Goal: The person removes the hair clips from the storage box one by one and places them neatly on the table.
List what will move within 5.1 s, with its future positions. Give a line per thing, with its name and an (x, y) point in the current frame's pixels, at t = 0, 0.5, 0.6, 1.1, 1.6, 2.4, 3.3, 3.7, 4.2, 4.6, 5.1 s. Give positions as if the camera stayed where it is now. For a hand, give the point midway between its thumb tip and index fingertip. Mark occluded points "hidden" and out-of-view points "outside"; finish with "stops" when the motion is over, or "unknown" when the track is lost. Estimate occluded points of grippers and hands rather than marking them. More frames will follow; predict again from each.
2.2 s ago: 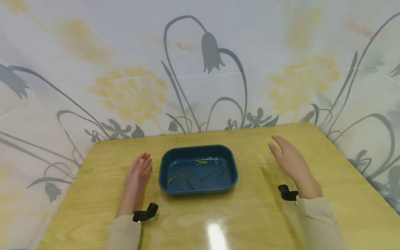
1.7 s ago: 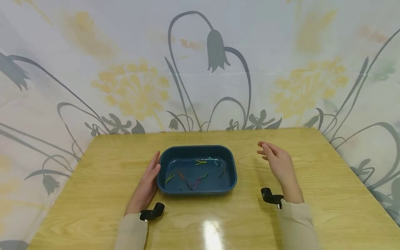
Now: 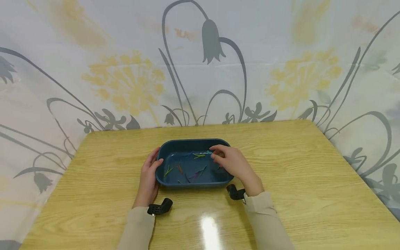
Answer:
pink hair clip: (194, 176) (194, 176) (194, 176) (194, 176) (194, 176) (191, 170) (190, 167) (193, 164) (202, 157) (209, 153) (217, 150)
right hand: (212, 153) (205, 160) (205, 160) (200, 167) (196, 174) (197, 170) (195, 165) (197, 162) (207, 156) (213, 154) (222, 149)

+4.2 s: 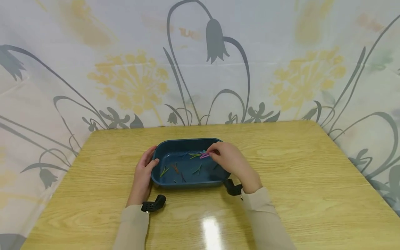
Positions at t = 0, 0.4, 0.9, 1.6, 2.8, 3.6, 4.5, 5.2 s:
pink hair clip: (205, 155) (211, 151) (219, 149) (225, 148) (235, 147) (239, 149) (243, 152) (243, 153)
right hand: (209, 155) (216, 152) (225, 148) (230, 147) (239, 146) (244, 149) (248, 150) (248, 150)

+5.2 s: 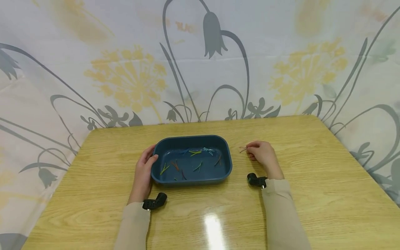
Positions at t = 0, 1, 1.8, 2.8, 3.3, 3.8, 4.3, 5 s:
right hand: (248, 146) (246, 136) (236, 129) (203, 139) (193, 147) (186, 160) (183, 160) (183, 170)

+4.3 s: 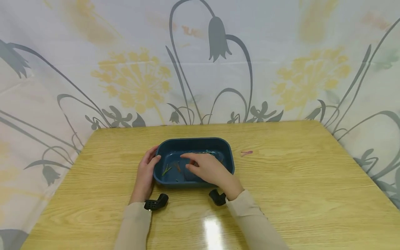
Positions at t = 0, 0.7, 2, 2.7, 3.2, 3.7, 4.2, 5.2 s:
dark red hair clip: (185, 176) (185, 176) (192, 175) (193, 171) (193, 166) (193, 165) (193, 162) (198, 158)
right hand: (185, 161) (185, 172) (191, 176) (193, 173) (193, 168) (193, 168) (193, 166) (200, 161)

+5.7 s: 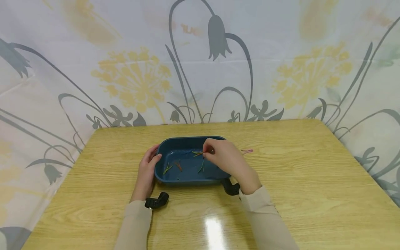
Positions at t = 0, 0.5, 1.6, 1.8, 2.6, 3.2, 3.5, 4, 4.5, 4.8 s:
dark red hair clip: (202, 153) (206, 148) (215, 146) (218, 144) (229, 143) (237, 143) (240, 144) (243, 145) (244, 146) (249, 145)
right hand: (206, 153) (210, 149) (219, 146) (221, 145) (232, 141) (238, 142) (241, 142) (245, 143) (248, 143) (253, 142)

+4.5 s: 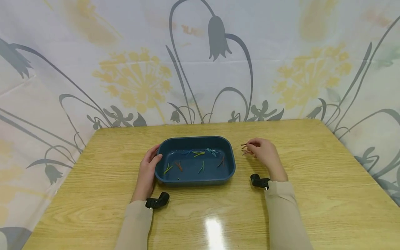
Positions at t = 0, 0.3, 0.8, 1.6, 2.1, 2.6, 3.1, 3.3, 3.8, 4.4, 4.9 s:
dark red hair clip: (244, 146) (250, 145) (252, 145) stops
right hand: (248, 143) (253, 142) (256, 143) (258, 146) (257, 148) (258, 148) (258, 142) (257, 140) (253, 138) (248, 133) (246, 127)

